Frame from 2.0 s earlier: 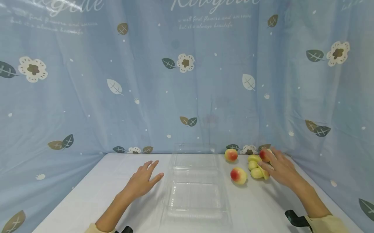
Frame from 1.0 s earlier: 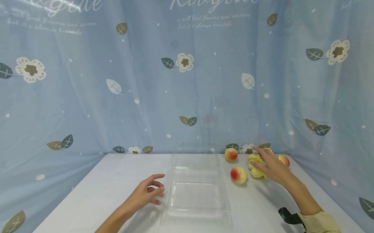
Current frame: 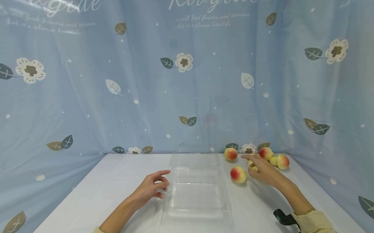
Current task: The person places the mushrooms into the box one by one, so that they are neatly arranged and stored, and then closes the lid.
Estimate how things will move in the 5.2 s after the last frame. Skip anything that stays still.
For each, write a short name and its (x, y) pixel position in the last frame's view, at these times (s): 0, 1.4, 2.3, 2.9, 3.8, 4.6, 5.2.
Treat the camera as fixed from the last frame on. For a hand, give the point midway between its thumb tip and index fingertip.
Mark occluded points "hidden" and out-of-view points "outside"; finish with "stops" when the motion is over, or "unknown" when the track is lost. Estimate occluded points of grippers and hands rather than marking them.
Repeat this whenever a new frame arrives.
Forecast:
yellow toy mushroom with red-tipped cap: (238, 175) (239, 174) (240, 175) (241, 175) (241, 176) (239, 173) (233, 167)
right hand: (246, 166) (239, 176) (237, 173) (237, 174) (236, 173) (234, 169) (229, 163)

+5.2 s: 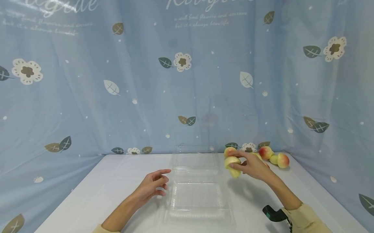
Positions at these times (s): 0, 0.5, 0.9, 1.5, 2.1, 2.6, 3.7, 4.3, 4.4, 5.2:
yellow toy mushroom with red-tipped cap: (233, 166) (225, 162) (215, 162) (200, 165) (187, 173) (182, 178) (180, 182) (181, 185) stops
right hand: (229, 162) (220, 158) (211, 158) (194, 162) (180, 171) (175, 176) (176, 179) (179, 181) (179, 181) (189, 171)

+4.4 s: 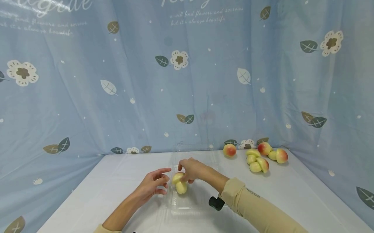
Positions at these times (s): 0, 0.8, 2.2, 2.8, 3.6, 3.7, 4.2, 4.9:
right hand: (178, 179) (188, 169) (234, 160) (250, 156) (263, 155) (264, 156) (267, 158) (262, 163)

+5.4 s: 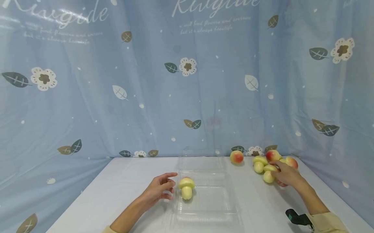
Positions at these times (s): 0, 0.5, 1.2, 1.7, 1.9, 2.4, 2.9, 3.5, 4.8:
yellow toy mushroom with red-tipped cap: (271, 173) (272, 175) (272, 176) (271, 172) (271, 170) (265, 169) (251, 169) (244, 169) (217, 170)
right hand: (272, 169) (271, 170) (271, 169) (269, 166) (268, 165) (261, 163) (247, 165) (241, 164) (213, 166)

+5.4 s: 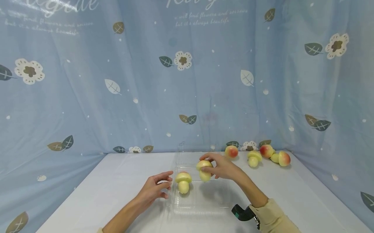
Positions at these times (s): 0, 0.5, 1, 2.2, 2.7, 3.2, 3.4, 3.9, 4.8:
yellow toy mushroom with red-tipped cap: (205, 170) (201, 174) (198, 176) (200, 181) stops
right hand: (199, 167) (195, 172) (191, 174) (198, 178) (200, 177) (204, 170) (209, 166) (221, 158) (239, 152)

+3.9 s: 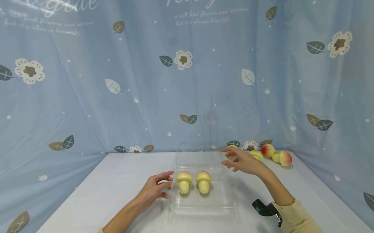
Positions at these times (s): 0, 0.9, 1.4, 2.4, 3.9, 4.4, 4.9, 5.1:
right hand: (221, 158) (240, 152) (246, 152) (254, 152) (255, 157) (255, 157) (253, 157) (251, 155)

